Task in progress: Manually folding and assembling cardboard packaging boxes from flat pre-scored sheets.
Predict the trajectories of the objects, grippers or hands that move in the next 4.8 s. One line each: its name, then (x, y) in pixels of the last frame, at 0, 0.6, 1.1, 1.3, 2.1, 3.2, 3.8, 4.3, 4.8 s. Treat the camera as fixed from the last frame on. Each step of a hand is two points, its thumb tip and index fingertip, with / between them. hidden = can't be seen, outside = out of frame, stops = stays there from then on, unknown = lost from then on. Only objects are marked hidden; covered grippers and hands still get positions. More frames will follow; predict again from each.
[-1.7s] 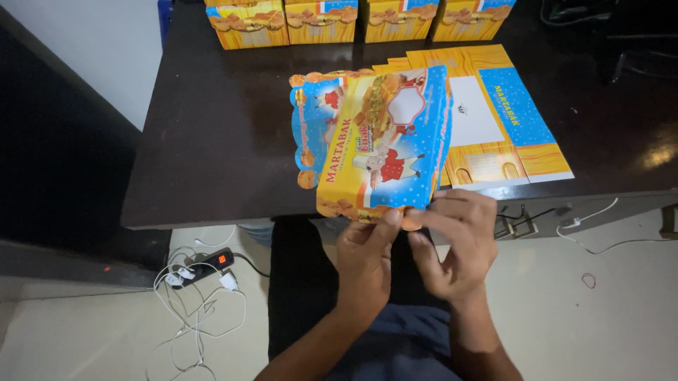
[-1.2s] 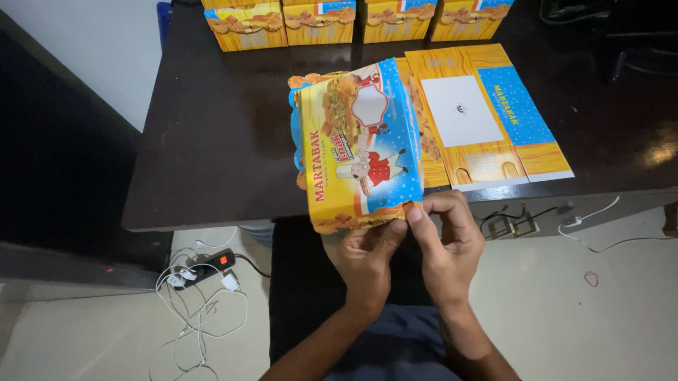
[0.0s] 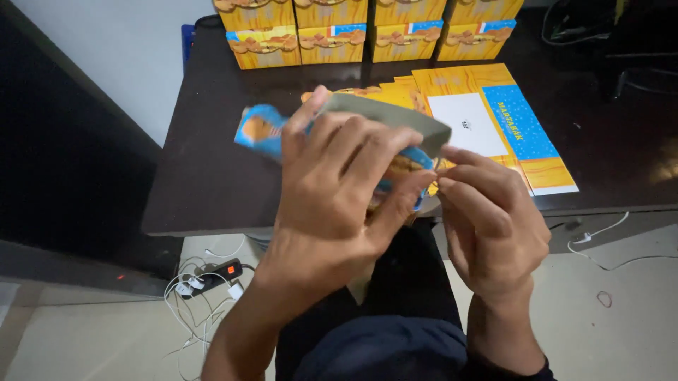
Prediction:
yellow and blue Martabak cardboard box: (347, 146) (345, 156) (346, 155) (351, 153) (352, 157) (352, 168) (349, 168) (342, 165) (331, 174)
left hand: (433, 172)/(422, 135) (451, 181)/(442, 181) (453, 183)/(456, 192) (455, 187)/(465, 189) (454, 194)/(471, 194) (453, 198)/(480, 208) (457, 196)/(471, 182) (447, 183)/(448, 175) (410, 181)/(460, 173)
right hand: (440, 194)/(444, 190) (454, 209)/(459, 212) (455, 214)/(459, 217) (458, 213)/(462, 216) (459, 211)/(468, 215) (462, 207)/(475, 223) (455, 201)/(494, 216) (465, 187)/(498, 177) (389, 230)/(429, 181)

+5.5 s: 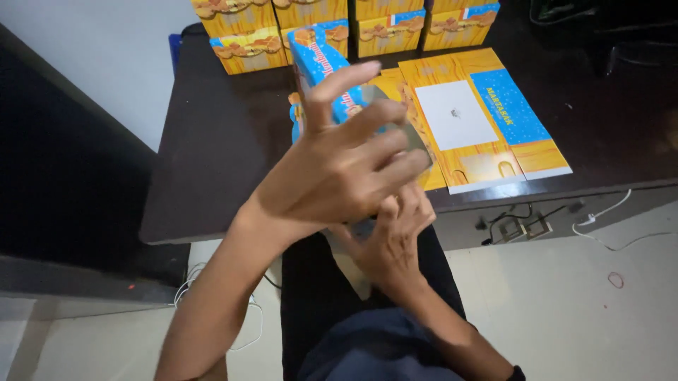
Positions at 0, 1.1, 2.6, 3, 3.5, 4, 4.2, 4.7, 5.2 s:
yellow and blue Martabak cardboard box: (355, 127) (367, 63) (371, 66) (368, 65) (382, 85) (367, 81) (362, 80) (361, 79) (357, 75)
left hand: (408, 139)/(405, 168) (286, 37)/(291, 26) (303, 57)/(319, 44) (304, 63)/(287, 5) (351, 106)/(331, 25) (357, 112)/(347, 79) (365, 111)/(350, 76) (356, 101)/(363, 76) (357, 86)/(363, 74)
right hand: (337, 219)/(388, 185) (472, 10)/outside (421, 92)/(414, 80) (427, 97)/(413, 59) (417, 107)/(404, 90) (422, 94)/(408, 44) (423, 96)/(407, 43) (421, 90)/(405, 38) (405, 96)/(398, 39)

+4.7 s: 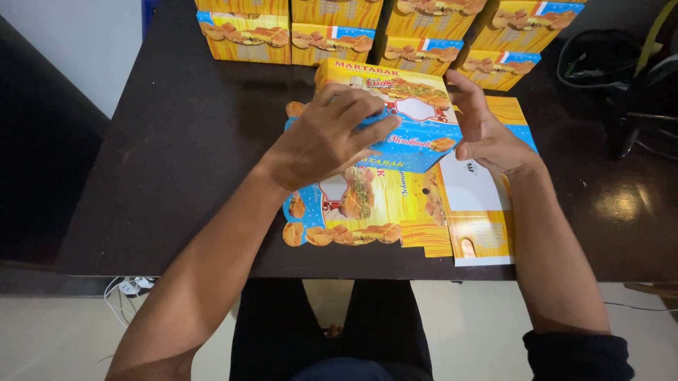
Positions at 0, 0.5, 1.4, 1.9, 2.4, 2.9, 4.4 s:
yellow and blue Martabak cardboard box: (387, 116) (382, 110) (392, 109) (396, 104) (394, 104) (396, 101) (412, 120)
left hand: (374, 140)/(395, 121) (380, 125)/(394, 117) (342, 144)/(361, 85) (344, 135)/(367, 91) (361, 128)/(370, 100) (363, 122)/(368, 82) (376, 158)/(365, 76)
right hand: (457, 150)/(445, 76) (433, 148)/(438, 77) (446, 130)/(437, 77) (452, 125)/(442, 73) (444, 128)/(442, 74) (466, 112)/(443, 73) (488, 95)/(478, 64)

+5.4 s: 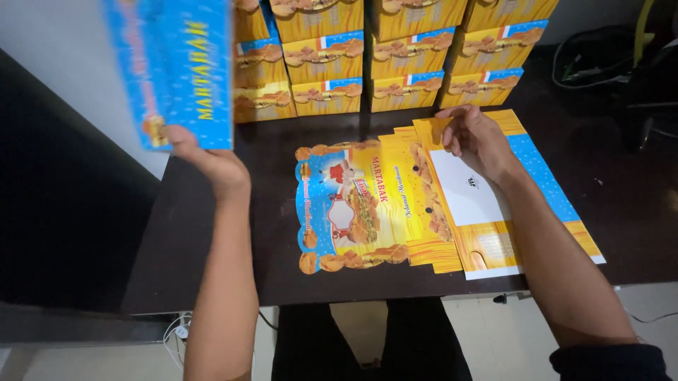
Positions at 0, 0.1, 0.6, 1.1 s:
yellow and blue Martabak cardboard box: (175, 69) (108, 77) (124, 98) (168, 104)
left hand: (169, 129)/(161, 105) (145, 142)/(125, 125) (147, 115)/(87, 146) (194, 114)/(132, 126)

